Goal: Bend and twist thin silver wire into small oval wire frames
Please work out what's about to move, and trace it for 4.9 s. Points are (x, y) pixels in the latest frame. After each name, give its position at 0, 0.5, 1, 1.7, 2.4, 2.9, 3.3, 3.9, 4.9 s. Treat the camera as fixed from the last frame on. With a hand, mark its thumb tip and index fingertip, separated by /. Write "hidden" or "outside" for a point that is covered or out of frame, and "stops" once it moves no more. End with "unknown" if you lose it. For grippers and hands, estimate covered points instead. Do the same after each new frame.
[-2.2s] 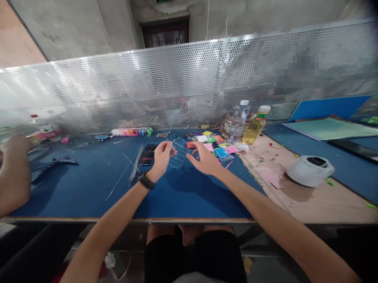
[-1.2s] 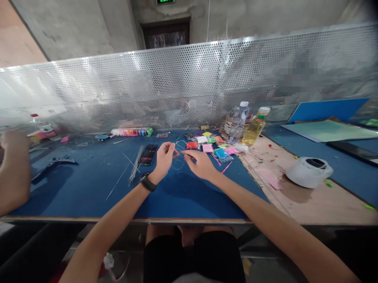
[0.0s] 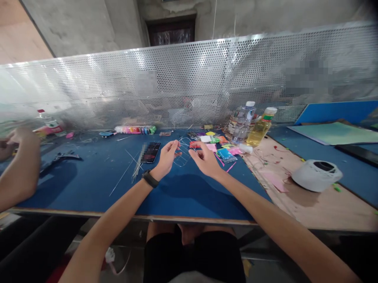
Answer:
left hand: (177, 142)/(180, 145) (174, 139)/(174, 144) (177, 140)/(179, 146) (183, 145)/(183, 147) (173, 139)/(173, 144) (177, 142)/(176, 143) (176, 141)/(176, 142) (177, 142)/(178, 143) (184, 148)/(182, 145)
right hand: (191, 151)/(191, 148) (194, 149)/(188, 150) (196, 146)/(189, 149) (189, 158)/(194, 165) (195, 153)/(191, 152) (190, 152)/(188, 152) (197, 144)/(191, 143) (196, 146)/(189, 141) (192, 151)/(187, 149)

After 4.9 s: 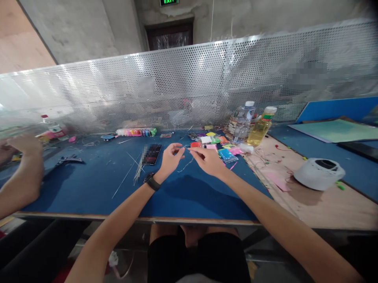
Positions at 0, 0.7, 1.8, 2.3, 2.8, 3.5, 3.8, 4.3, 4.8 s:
silver wire frame: (185, 158) (186, 168) (185, 155) (183, 157) stops
left hand: (185, 149)/(183, 146) (184, 155)/(188, 155) (184, 152)/(186, 150) (183, 152)/(186, 150) (182, 150)/(185, 149) (180, 153)/(187, 148) (182, 151)/(185, 150) (181, 151)/(183, 151) (181, 149)/(182, 149)
right hand: (193, 152)/(188, 150) (190, 156)/(185, 155) (192, 154)/(187, 152) (189, 160)/(183, 156) (190, 158)/(185, 147) stops

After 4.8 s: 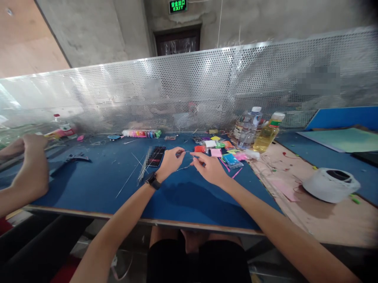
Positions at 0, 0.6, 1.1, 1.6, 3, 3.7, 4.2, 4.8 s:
silver wire frame: (186, 160) (183, 163) (183, 161) (185, 162) (190, 167) (190, 167) (190, 170) (191, 173)
left hand: (185, 153)/(186, 153) (186, 152)/(187, 152) (184, 149)/(184, 148) (188, 152)/(188, 150) (192, 157)/(195, 157) (192, 156)/(195, 154) (192, 158)/(196, 156) (191, 159)/(193, 158)
right hand: (195, 160)/(190, 154) (194, 165)/(188, 160) (195, 161)/(190, 155) (194, 158)/(193, 156) (192, 160)/(192, 159) stops

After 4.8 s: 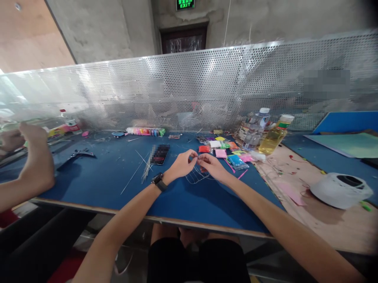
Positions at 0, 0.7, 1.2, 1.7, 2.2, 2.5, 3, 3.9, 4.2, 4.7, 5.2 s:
silver wire frame: (196, 173) (194, 169) (193, 169) (193, 169) (193, 168) (193, 162) (194, 162) (194, 164) stops
left hand: (197, 159)/(199, 158) (196, 157)/(199, 157) (195, 158)/(199, 160) (196, 159)/(200, 161) (200, 161)/(199, 161) (201, 160)/(197, 158) (201, 163)/(196, 159) (199, 160)/(198, 159) (200, 162)/(198, 161) (204, 162)/(198, 165) (202, 165)/(195, 164)

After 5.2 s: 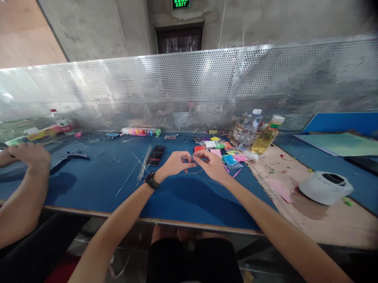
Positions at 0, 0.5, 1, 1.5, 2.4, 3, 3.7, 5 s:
left hand: (197, 166)/(190, 165) (196, 164)/(195, 162) (196, 165)/(194, 163) (195, 163)/(194, 162) (193, 160)/(194, 156) (193, 160)/(194, 158) stops
right hand: (195, 158)/(193, 156) (196, 158)/(194, 155) (196, 158)/(193, 156) (196, 158)/(193, 158) (194, 161)/(190, 160) (193, 162)/(192, 163) (194, 165)/(193, 165) (195, 167)/(193, 157)

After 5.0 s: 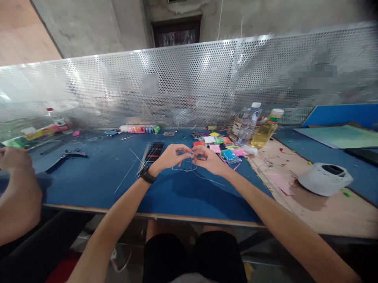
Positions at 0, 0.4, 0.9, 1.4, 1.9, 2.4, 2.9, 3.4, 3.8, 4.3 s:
right hand: (194, 162)/(192, 152) (193, 162)/(192, 152) (193, 160)/(193, 153) (195, 151)/(198, 160) (194, 151)/(193, 150) (195, 155)/(191, 158) (193, 156)/(194, 164) (195, 155)/(194, 160) (192, 160)/(191, 155) (196, 149)/(196, 158)

